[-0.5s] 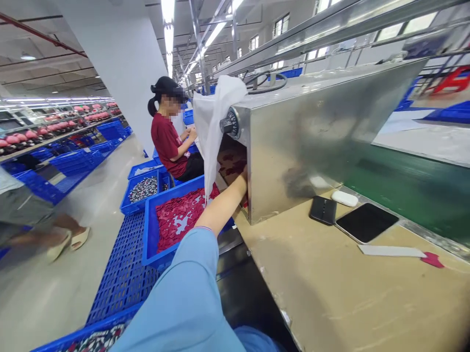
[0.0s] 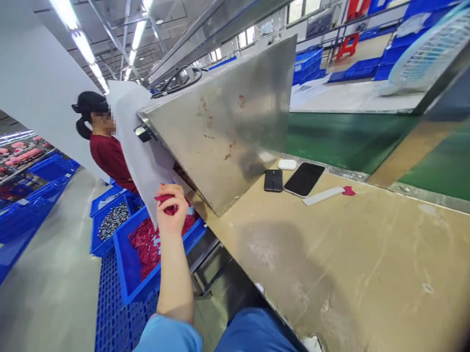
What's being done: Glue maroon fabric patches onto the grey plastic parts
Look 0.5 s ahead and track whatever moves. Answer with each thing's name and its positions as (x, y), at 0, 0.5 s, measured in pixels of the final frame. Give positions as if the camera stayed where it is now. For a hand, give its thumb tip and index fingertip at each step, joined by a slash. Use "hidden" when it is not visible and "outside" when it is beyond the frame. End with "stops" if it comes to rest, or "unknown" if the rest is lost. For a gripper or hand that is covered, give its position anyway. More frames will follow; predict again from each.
bunch of maroon patches: (167, 203) outside
left hand: (170, 183)/(169, 192) outside

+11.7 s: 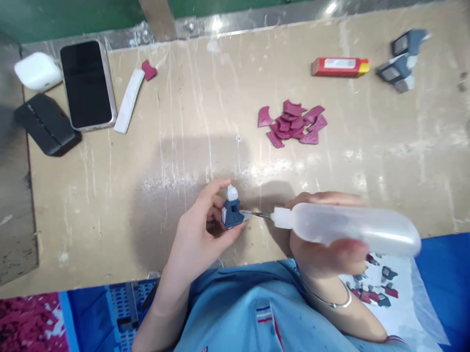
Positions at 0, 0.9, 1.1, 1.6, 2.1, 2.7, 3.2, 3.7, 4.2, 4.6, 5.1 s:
translucent glue bottle with needle tip: (351, 229) (424, 156) stops
grey plastic part with white tips: (232, 210) (227, 210) (228, 212) (233, 210) (233, 210) (231, 212) (230, 212) (231, 212) (237, 222) (238, 226) (253, 230)
single maroon patch: hidden (305, 138) (316, 152) (263, 213) (235, 209) (236, 209) (235, 212) (236, 211) (237, 227) (235, 230) (248, 239)
left hand: (239, 220)/(230, 183) (234, 212)/(220, 183) (235, 212)/(220, 183) (243, 221)/(230, 185) (240, 219)/(229, 185) (236, 221)/(226, 187) (236, 221)/(226, 190) (238, 222)/(226, 188) (239, 232)/(225, 192) (245, 236)/(231, 195) (245, 239)/(239, 214)
right hand: (362, 245)/(306, 204) (310, 143)/(296, 147) (319, 153)/(305, 151) (263, 212)/(250, 204) (250, 222)/(236, 214) (241, 215)/(233, 221) (235, 229)/(234, 231) (239, 229)/(230, 229) (248, 235)/(253, 232) (245, 243)/(255, 240) (254, 239)/(252, 229)

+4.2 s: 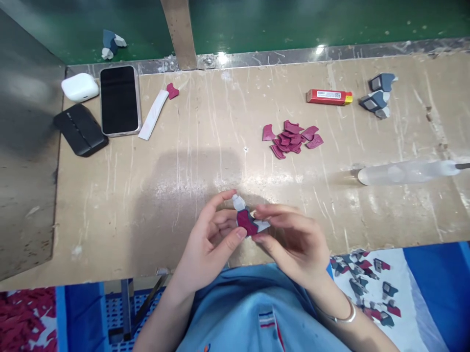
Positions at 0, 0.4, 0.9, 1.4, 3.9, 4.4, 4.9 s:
grey plastic part with white tips: (246, 219) (247, 222) (261, 226) (264, 230) hidden hidden hidden
single maroon patch: (246, 223) (244, 225) (256, 234) hidden hidden hidden hidden
left hand: (247, 228)/(236, 193) (253, 232)/(241, 196) (253, 236)/(248, 212) (256, 237)/(261, 228) unknown

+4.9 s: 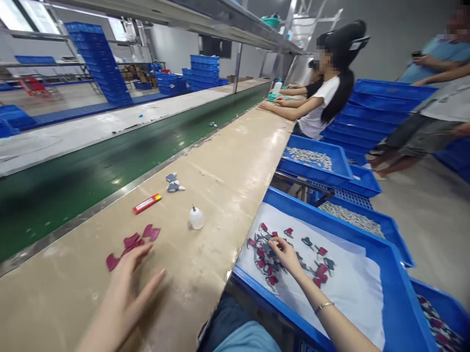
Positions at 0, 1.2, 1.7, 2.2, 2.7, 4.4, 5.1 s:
translucent glue bottle with needle tip: (196, 218) outside outside outside outside (126, 262) (171, 249)
grey plastic part with white tips: hidden hidden hidden hidden hidden (142, 331) outside
right hand: (266, 238)/(268, 241) outside outside (93, 332)/(150, 335) (129, 262)/(164, 277) (158, 307)/(132, 276) (165, 245)/(159, 259)

